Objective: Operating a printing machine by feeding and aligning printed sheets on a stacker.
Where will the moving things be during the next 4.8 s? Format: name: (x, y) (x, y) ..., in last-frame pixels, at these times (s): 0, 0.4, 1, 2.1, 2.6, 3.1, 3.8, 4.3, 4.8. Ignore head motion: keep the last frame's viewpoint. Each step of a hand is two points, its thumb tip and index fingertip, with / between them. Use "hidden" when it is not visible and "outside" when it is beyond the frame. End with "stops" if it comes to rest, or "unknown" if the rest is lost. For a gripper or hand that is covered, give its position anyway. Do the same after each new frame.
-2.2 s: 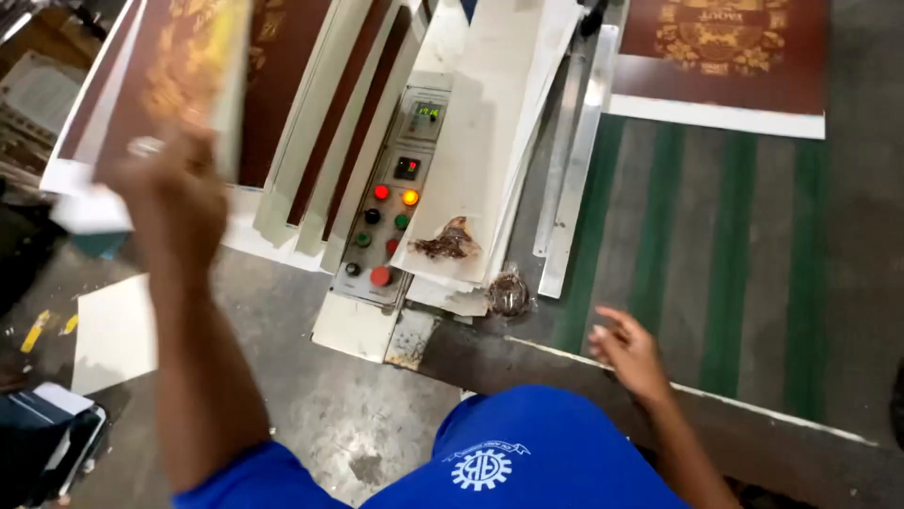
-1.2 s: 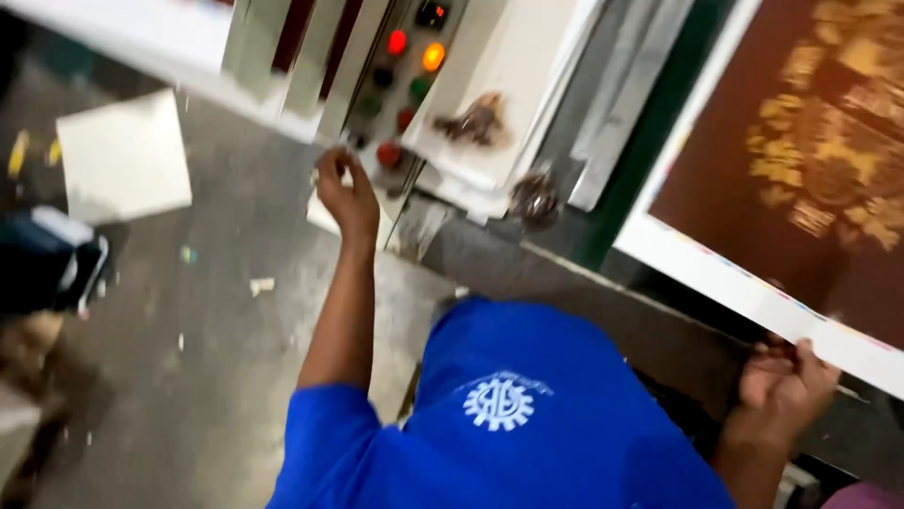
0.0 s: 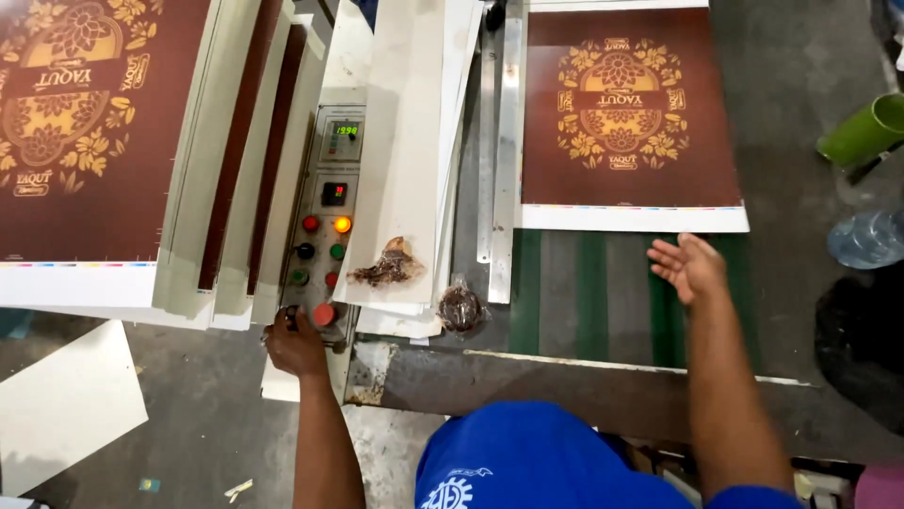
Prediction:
maroon and gold printed sheet: (621, 106) (667, 84) (667, 84) (667, 84) hidden hidden hidden hidden hidden
maroon and gold printed sheet: (71, 85) (71, 85) (71, 85) (510, 166) (639, 186) (634, 111) (652, 66) hidden hidden
maroon and gold printed sheet: hidden hidden hidden (111, 97) (111, 97) (89, 92) (381, 152) (623, 160) (657, 222)
maroon and gold printed sheet: hidden hidden hidden hidden hidden (74, 106) (74, 106) (74, 106) (124, 122)
left hand: (301, 309)/(292, 311) (306, 329)/(277, 336) (191, 299)/(135, 293) (404, 287)/(393, 260) (158, 290)/(109, 289) (72, 282)/(75, 305) (568, 322)/(546, 295) (219, 267)/(156, 259) (153, 290)/(125, 290)
right hand: (683, 235)/(675, 232) (652, 306)/(653, 288) (565, 343)/(555, 318) (626, 316)/(626, 300) (693, 318)/(701, 305) (676, 225)/(674, 219) (506, 327)/(504, 313) (691, 332)/(694, 323) (723, 378)/(727, 363)

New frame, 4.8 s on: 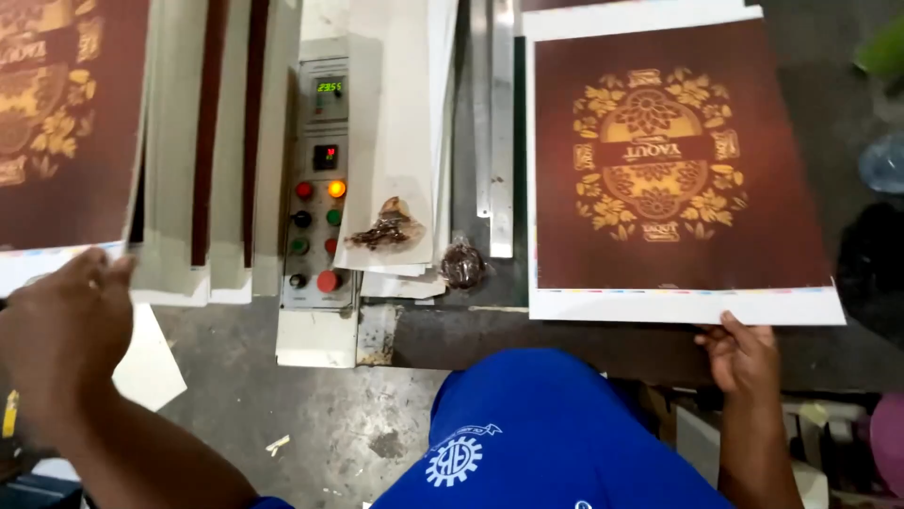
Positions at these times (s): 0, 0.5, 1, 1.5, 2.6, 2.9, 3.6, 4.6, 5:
maroon and gold printed sheet: (657, 156) (638, 126) (631, 74) (631, 74) hidden hidden hidden hidden hidden
maroon and gold printed sheet: (49, 92) (68, 84) (142, 122) (400, 130) (589, 176) (594, 158) (586, 130) outside outside
left hand: (128, 268)/(101, 269) (116, 271)/(112, 287) (349, 279)/(348, 278) (539, 290)/(514, 255) (306, 280)/(294, 283) (307, 277)/(295, 278) (294, 295)/(286, 301) (108, 235)/(83, 239) (20, 226)/(18, 237)
right hand: (727, 314)/(731, 299) (700, 268)/(700, 258) (609, 261)/(606, 244) (611, 241)/(613, 230) (753, 325)/(755, 314) (748, 324)/(748, 318) (725, 287)/(724, 283) (654, 243)/(650, 225) (566, 253)/(555, 235)

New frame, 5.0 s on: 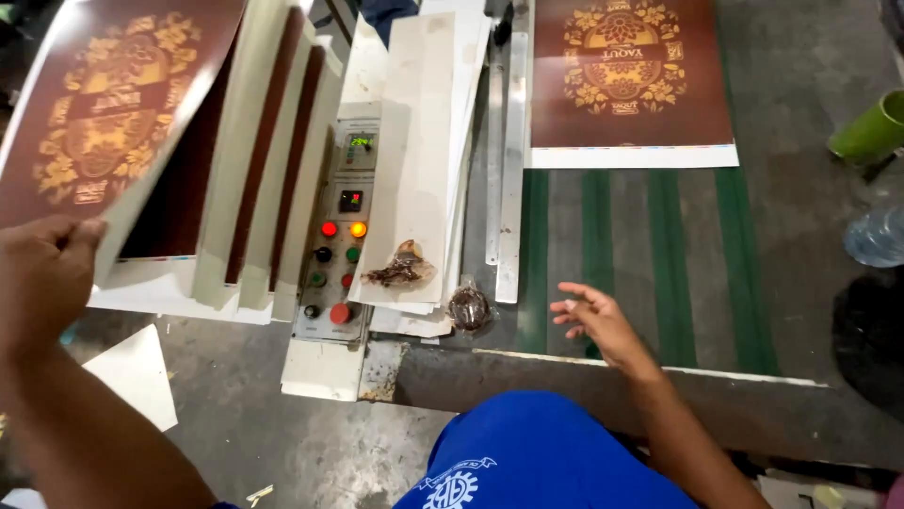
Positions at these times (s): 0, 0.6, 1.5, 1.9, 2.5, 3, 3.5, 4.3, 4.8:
maroon and gold printed sheet: (120, 106) (386, 114) (619, 153) (590, 79) (590, 79) (590, 79) hidden hidden hidden
maroon and gold printed sheet: (172, 198) (172, 198) (136, 121) (114, 138) (385, 135) (619, 185) (628, 198) (575, 111) (575, 111)
maroon and gold printed sheet: hidden hidden hidden (89, 121) (89, 121) (89, 121) (141, 133) (257, 179) (497, 164)
left hand: (105, 237)/(98, 246) (555, 308)/(530, 267) (164, 285)/(152, 282) (142, 292)/(142, 303) (565, 294)/(535, 263) (206, 262)/(127, 260) (158, 270)/(138, 292) (471, 283)/(465, 292) (291, 252)/(276, 235)
right hand: (571, 303)/(561, 286) (509, 318)/(510, 283) (696, 295)/(696, 285) (692, 239)/(683, 239) (515, 317)/(519, 290) (705, 328)/(709, 311) (699, 344)/(705, 330) (518, 317)/(512, 287) (630, 302)/(634, 290)

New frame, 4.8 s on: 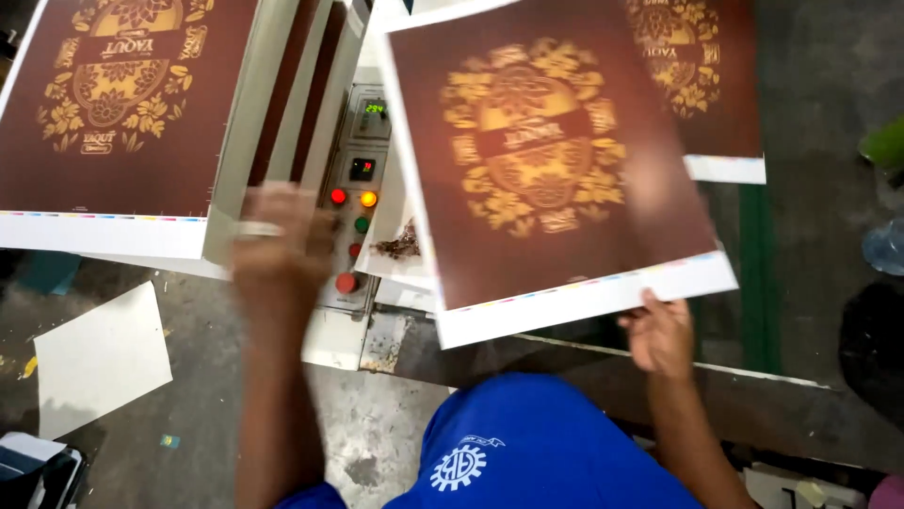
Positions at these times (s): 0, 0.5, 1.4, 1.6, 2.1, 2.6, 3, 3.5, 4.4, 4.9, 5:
maroon and gold printed sheet: (534, 139) (661, 209) (661, 177) (661, 150) (648, 116) (648, 116) (648, 116) (648, 116) (648, 116) hidden hidden
maroon and gold printed sheet: (124, 59) (134, 71) (201, 112) (204, 112) (293, 157) (530, 141) (658, 200) (662, 216) (619, 147) stops
maroon and gold printed sheet: hidden hidden hidden hidden outside outside outside (187, 127) (237, 168) (613, 190) (639, 201)
left hand: (318, 213)/(304, 195) (185, 235)/(147, 257) (250, 265)/(250, 287) (249, 260)/(247, 281) (506, 275)/(495, 284) (339, 239)/(341, 222) (217, 236)/(180, 237) (176, 243)/(158, 264) (515, 274)/(493, 271) (569, 380)/(577, 345) (533, 363)/(538, 335)
right hand: (647, 292)/(652, 280) (747, 369)/(755, 358) (724, 313)/(735, 304) (721, 275)/(724, 267) (544, 303)/(538, 271) (651, 292)/(653, 282) (748, 353)/(758, 340) (733, 369)/(746, 359) (542, 306)/(536, 281) (696, 366)/(696, 363) (708, 381)/(705, 378)

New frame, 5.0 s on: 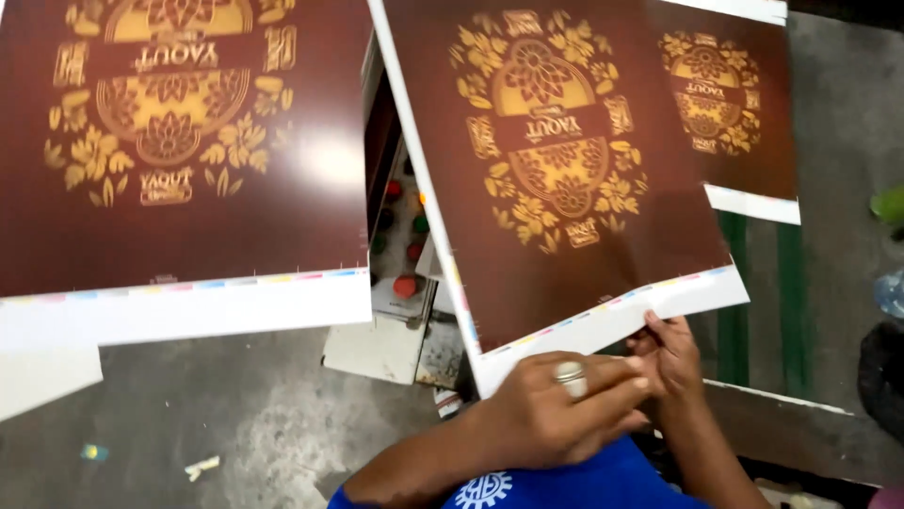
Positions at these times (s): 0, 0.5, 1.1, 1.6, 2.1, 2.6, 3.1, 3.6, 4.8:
maroon and gold printed sheet: (548, 130) (688, 221) (635, 170) (667, 91) outside outside outside hidden hidden
maroon and gold printed sheet: (169, 64) (154, 73) hidden hidden hidden (397, 78) (556, 149) (578, 146) (862, 78)
left hand: (636, 417)/(637, 377) (337, 298)/(237, 260) unknown
right hand: (650, 310)/(643, 308) (739, 387)/(743, 379) (621, 290)/(624, 273) (603, 202)/(598, 192) (543, 287)/(523, 259) (562, 269)/(551, 250) (653, 285)/(653, 264) (656, 287)/(658, 270) (832, 467)/(772, 410)

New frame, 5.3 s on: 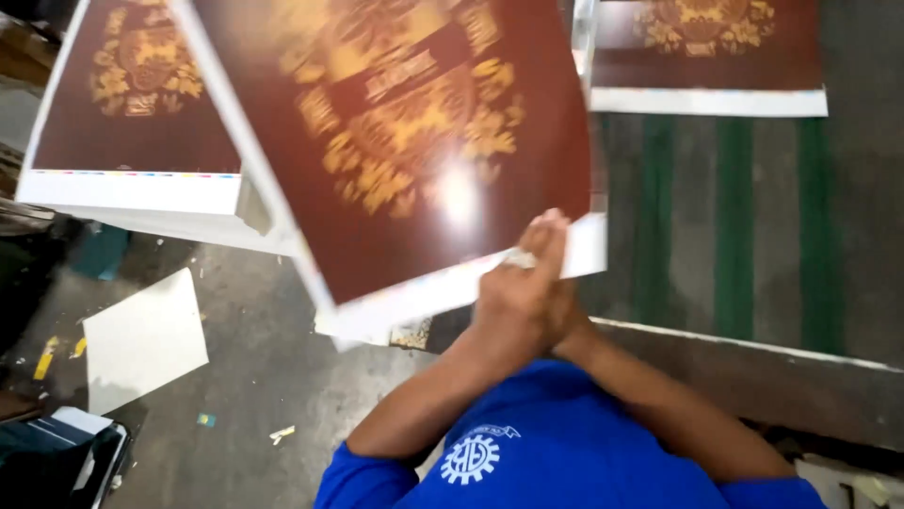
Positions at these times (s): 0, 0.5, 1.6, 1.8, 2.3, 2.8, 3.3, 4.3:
maroon and gold printed sheet: (395, 73) (699, 136) (717, 94) (724, 43) (722, 2) (722, 2) hidden hidden
maroon and gold printed sheet: (134, 49) (134, 49) (134, 49) (134, 49) (152, 20) (354, 55) (687, 123) (713, 78)
maroon and gold printed sheet: hidden hidden hidden hidden hidden (222, 40) (222, 40) (363, 76)
left hand: (560, 272)/(558, 215) (421, 155)/(418, 152) (276, 211)/(205, 191) (242, 200)/(209, 200) (171, 149)/(158, 167) (518, 216)/(506, 211) (313, 198)/(225, 169) (432, 244)/(439, 227)
right hand: (521, 310)/(521, 257) (788, 302)/(811, 273) (744, 247)/(748, 237) (736, 185)/(734, 180) (679, 221)/(680, 207) (493, 266)/(492, 211) (786, 288)/(794, 276) (654, 236)/(654, 217)

